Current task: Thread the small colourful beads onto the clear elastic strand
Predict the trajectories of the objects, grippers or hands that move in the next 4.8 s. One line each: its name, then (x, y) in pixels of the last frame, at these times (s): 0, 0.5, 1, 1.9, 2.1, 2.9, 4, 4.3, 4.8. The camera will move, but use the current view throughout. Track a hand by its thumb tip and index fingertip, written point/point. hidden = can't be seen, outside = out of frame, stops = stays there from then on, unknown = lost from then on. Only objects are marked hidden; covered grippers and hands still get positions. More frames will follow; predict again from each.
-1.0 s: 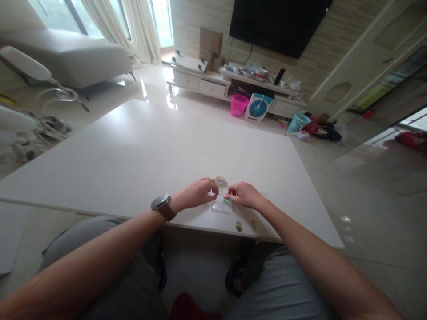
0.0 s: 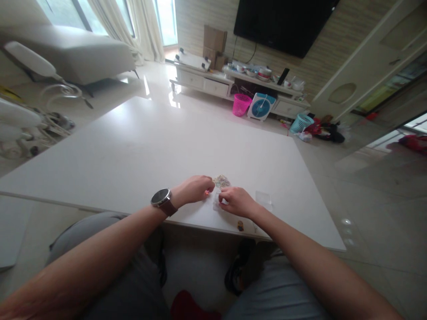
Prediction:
pink bead: (207, 192) (207, 192) (208, 192) (218, 188) (221, 189) (223, 188) (219, 203) (220, 204) (223, 204)
left hand: (206, 193)/(210, 196) (204, 192)/(209, 194) (210, 191)/(210, 194) (216, 193)/(219, 193) (223, 193)/(222, 189) (227, 189)/(225, 190) (216, 187)/(217, 188) (214, 187)/(216, 188) (201, 196)/(206, 198)
right hand: (221, 204)/(222, 205) (222, 203)/(222, 203) (224, 205)/(223, 208) (229, 197)/(225, 198) (226, 195)/(224, 194) (224, 189)/(222, 191) (220, 203)/(222, 207) (222, 203)/(225, 205) (225, 200)/(227, 200)

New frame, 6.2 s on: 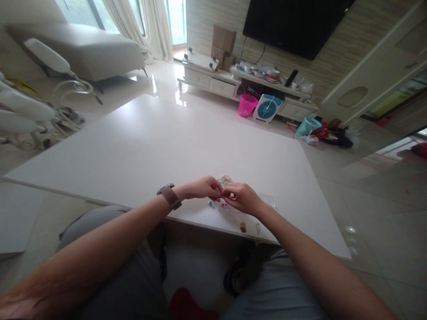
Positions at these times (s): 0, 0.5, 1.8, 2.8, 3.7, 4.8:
purple bead: (221, 194) (222, 191) (225, 204) stops
blue bead: (209, 203) (209, 203) (209, 203) (209, 203) (215, 201) (228, 186)
left hand: (222, 199)/(223, 200) (225, 196)/(226, 195) (216, 196)/(222, 193) (205, 204)/(209, 202) (212, 202)/(215, 202) (232, 187)/(229, 187)
right hand: (224, 198)/(223, 200) (225, 191)/(225, 194) (226, 205)/(230, 206) (230, 209)/(229, 212) (233, 194)/(231, 194) (229, 188)/(226, 190)

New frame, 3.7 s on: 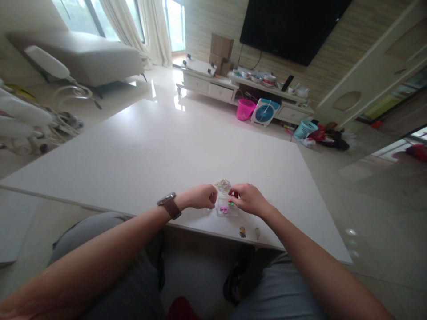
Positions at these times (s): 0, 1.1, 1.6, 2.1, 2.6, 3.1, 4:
blue bead: (214, 205) (227, 190) (228, 200) (226, 206) (224, 211) stops
orange bead: (212, 204) (212, 204) (212, 204) (212, 204) (214, 202) (216, 199) (223, 200)
left hand: (211, 206)/(214, 206) (230, 191)/(228, 191) (196, 181)/(199, 183) (210, 201)/(211, 202) (211, 203)/(212, 203) (215, 201)/(216, 203) (217, 197)/(219, 199)
right hand: (232, 198)/(230, 198) (227, 192)/(225, 194) (230, 201)/(231, 203) (226, 211)/(227, 214) (229, 212)/(226, 216) (226, 204)/(225, 205) (226, 203)/(224, 205)

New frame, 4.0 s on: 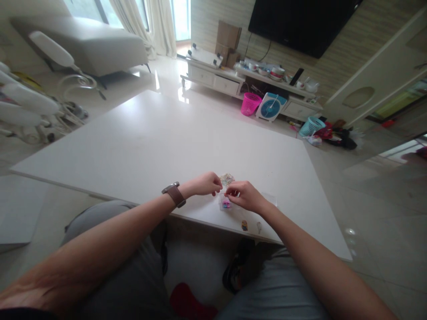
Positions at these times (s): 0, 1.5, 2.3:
orange bead: (225, 194) (225, 204) (225, 203)
red bead: hidden (214, 182) (225, 196)
left hand: (220, 190)/(222, 193) (210, 184)/(213, 188) (224, 199)/(226, 200)
right hand: (229, 197)/(227, 199) (228, 206)/(223, 208) (235, 195)/(231, 195)

